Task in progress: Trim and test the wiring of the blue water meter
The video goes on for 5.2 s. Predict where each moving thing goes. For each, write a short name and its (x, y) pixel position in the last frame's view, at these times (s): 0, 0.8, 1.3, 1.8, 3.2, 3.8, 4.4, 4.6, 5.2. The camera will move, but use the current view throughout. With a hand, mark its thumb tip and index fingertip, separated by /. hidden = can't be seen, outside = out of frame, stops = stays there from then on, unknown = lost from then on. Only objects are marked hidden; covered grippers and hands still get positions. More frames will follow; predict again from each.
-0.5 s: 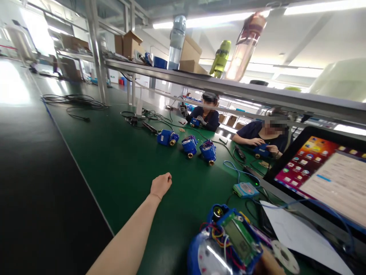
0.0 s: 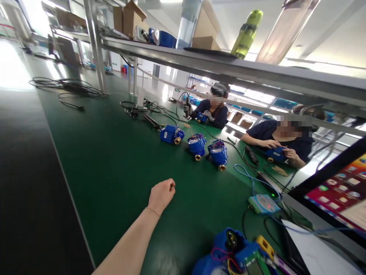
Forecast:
left hand: (172, 187)/(174, 188) (187, 196)/(180, 193) outside outside outside outside outside outside outside

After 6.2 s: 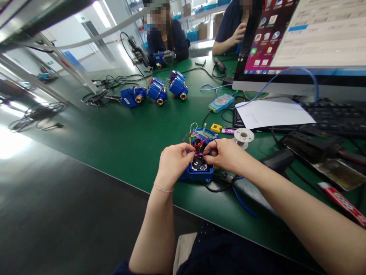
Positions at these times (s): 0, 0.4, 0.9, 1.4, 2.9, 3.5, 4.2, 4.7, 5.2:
blue-handled cutting pliers: (240, 190) (240, 190) (240, 190) (240, 190) (240, 190) (291, 191) (224, 183) stops
left hand: (193, 153)/(194, 153) (194, 157)/(197, 153) (191, 155)/(191, 156) (191, 152)/(188, 158) (204, 153)/(202, 155) (205, 155)/(204, 159) (204, 157)/(205, 160) (204, 158)/(206, 161) (205, 160)/(210, 163)
right hand: (207, 158)/(205, 158) (204, 155)/(208, 154) (208, 145)/(214, 150) (205, 153)/(213, 152) (259, 217)/(248, 174) (288, 214)/(267, 199) (225, 185)/(213, 192) (230, 199)/(215, 190) (231, 194)/(218, 188)

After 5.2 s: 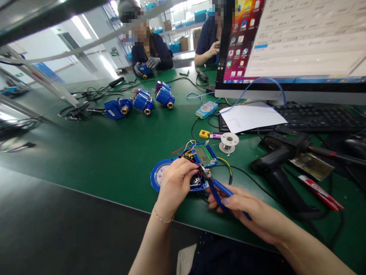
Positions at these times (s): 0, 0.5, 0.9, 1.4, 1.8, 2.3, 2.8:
blue-handled cutting pliers: (217, 188) (218, 183) (241, 186) (241, 190) stops
left hand: (195, 168)/(200, 171) (192, 166)/(195, 170) (180, 154)/(179, 157) (150, 150)/(150, 153) (147, 151)/(149, 148) (179, 166)/(184, 167) (185, 161)/(186, 166)
right hand: (222, 201)/(211, 196) (215, 190)/(218, 199) (235, 187)/(240, 168) (200, 172)/(202, 165) (197, 166)/(195, 169) (197, 154)/(197, 159) (198, 153)/(198, 158)

